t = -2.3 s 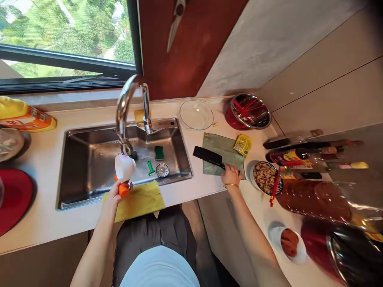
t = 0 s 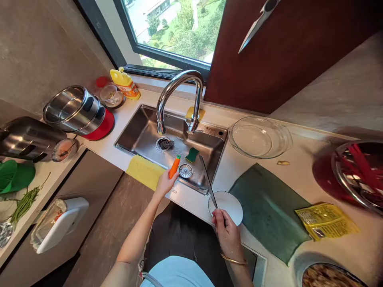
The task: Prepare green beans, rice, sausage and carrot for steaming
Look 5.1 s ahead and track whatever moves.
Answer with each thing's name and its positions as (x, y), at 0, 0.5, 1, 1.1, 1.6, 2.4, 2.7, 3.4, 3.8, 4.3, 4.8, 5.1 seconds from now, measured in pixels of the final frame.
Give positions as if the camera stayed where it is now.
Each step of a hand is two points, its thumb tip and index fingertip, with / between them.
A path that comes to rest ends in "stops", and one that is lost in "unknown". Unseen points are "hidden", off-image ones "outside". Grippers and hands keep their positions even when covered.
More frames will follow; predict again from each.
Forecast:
peeled carrot: (174, 167) (181, 161) (187, 174) (193, 186) (210, 211) (212, 208) (213, 205) (209, 204) (208, 201) (210, 202) (212, 203) (215, 202)
black kitchen knife: (209, 185) (220, 178) (225, 182) (229, 191) (242, 225) (251, 226) (252, 220) (235, 218) (243, 223) (241, 224) (246, 224) (247, 220)
left hand: (178, 172)/(177, 175) (184, 165)/(180, 161) (190, 180)/(185, 178) (195, 190)/(189, 188) (210, 217)/(201, 212) (211, 214)/(205, 206) (214, 211)/(207, 203) (210, 210)/(202, 204) (208, 208)/(203, 200) (210, 208)/(201, 200) (211, 209)/(202, 202) (213, 207)/(205, 201)
right hand: (216, 211)/(212, 216) (219, 207)/(213, 213) (224, 214)/(216, 218) (228, 222)/(220, 226) (237, 259)/(228, 264) (244, 257)/(235, 272) (244, 248)/(237, 263) (224, 242)/(212, 247) (229, 245)/(214, 248) (225, 248)/(211, 253) (230, 246)/(214, 251) (230, 240)/(214, 246)

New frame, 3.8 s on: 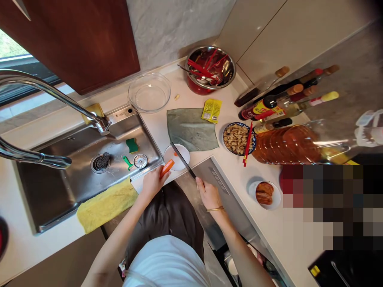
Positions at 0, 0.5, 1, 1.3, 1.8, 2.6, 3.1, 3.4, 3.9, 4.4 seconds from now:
black kitchen knife: (184, 163) (181, 166) (182, 163) (182, 160) (183, 159) (181, 161) (178, 158) (182, 156) (181, 160) (178, 157)
right hand: (197, 178)/(195, 187) (196, 182)/(196, 193) (197, 178)/(197, 189) (195, 175)/(195, 186) (197, 174)/(197, 187) (194, 176)/(194, 187) (191, 172)/(190, 182) (194, 170)/(193, 182) (196, 176)/(195, 188) (192, 172)/(191, 183)

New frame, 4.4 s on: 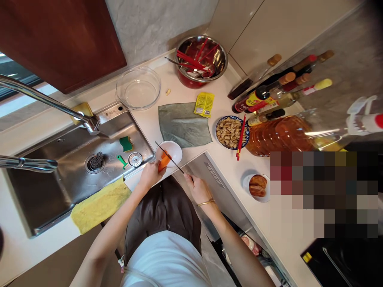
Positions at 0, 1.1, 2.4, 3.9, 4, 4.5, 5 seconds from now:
peeled carrot: (163, 163) (160, 160) (162, 157) (164, 154) (164, 155) (161, 154) (160, 154)
black kitchen knife: (171, 158) (175, 152) (170, 153) (173, 151) (172, 151) (167, 149) (169, 145)
left hand: (164, 167)/(160, 166) (164, 163)/(159, 164) (160, 164)/(159, 162) (162, 160)/(159, 157) stops
right hand: (184, 173)/(185, 183) (187, 166)/(186, 180) (183, 169)/(184, 178) (186, 166)/(186, 178) (185, 166)/(185, 177) (180, 163)/(180, 174) (182, 159)/(182, 172)

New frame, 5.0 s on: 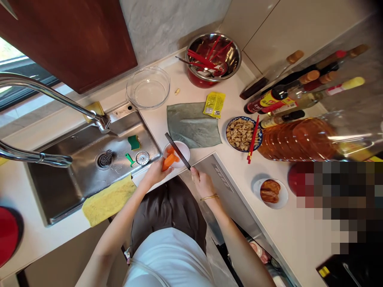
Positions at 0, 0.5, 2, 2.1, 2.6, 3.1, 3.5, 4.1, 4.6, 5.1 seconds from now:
left hand: (171, 169)/(168, 165) (170, 165)/(168, 161) (171, 167)/(169, 167) (170, 166)/(168, 165) (171, 165)/(166, 164) (169, 165)/(168, 163) (170, 163)/(170, 162) (169, 162)/(168, 158) (179, 168)/(173, 168) (170, 161)/(168, 160)
right hand: (192, 168)/(191, 181) (193, 175)/(192, 184) (188, 169)/(188, 177) (188, 168)/(187, 176) (191, 168)/(190, 177) (194, 173)/(192, 181) (194, 168)/(192, 179) (191, 165)/(190, 176) (188, 163)/(188, 174) (191, 167)/(191, 177)

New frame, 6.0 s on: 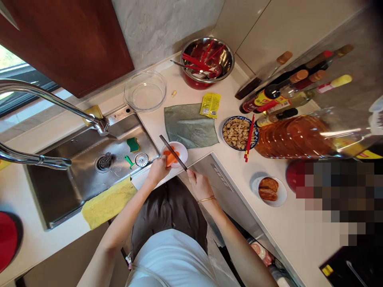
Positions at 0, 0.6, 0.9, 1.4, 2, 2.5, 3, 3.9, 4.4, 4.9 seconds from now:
left hand: (167, 166)/(167, 163) (166, 166)/(167, 163) (174, 168)/(171, 167) (171, 165)/(169, 157) (168, 164)/(168, 160) (167, 163)/(168, 160) (170, 165)/(171, 161) (170, 162)/(168, 161) stops

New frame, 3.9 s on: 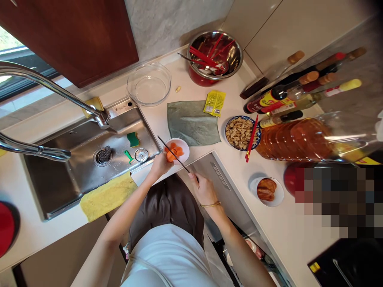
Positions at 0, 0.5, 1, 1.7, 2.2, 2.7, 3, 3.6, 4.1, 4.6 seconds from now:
peeled carrot: (170, 156) (172, 156) (172, 155) (178, 159) (163, 153) (165, 155) (171, 155) stops
black kitchen knife: (174, 155) (177, 152) (176, 148) (175, 148) (180, 147) (184, 148) (177, 151) (175, 155) (174, 157) (174, 154)
left hand: (171, 162)/(169, 160) (170, 163)/(170, 161) (169, 162)/(170, 161) (182, 168)/(176, 166) (167, 155)/(167, 155) (169, 159)/(166, 154) (172, 155)/(173, 160) (166, 150)/(165, 159) unknown
right hand: (189, 173)/(190, 182) (190, 169)/(190, 180) (188, 165)/(187, 177) (186, 161)/(186, 172) (192, 164)/(192, 178) (196, 168)/(195, 182) (192, 170)/(193, 180) (190, 176)/(190, 185) (188, 176)/(189, 184) (185, 171)/(185, 180)

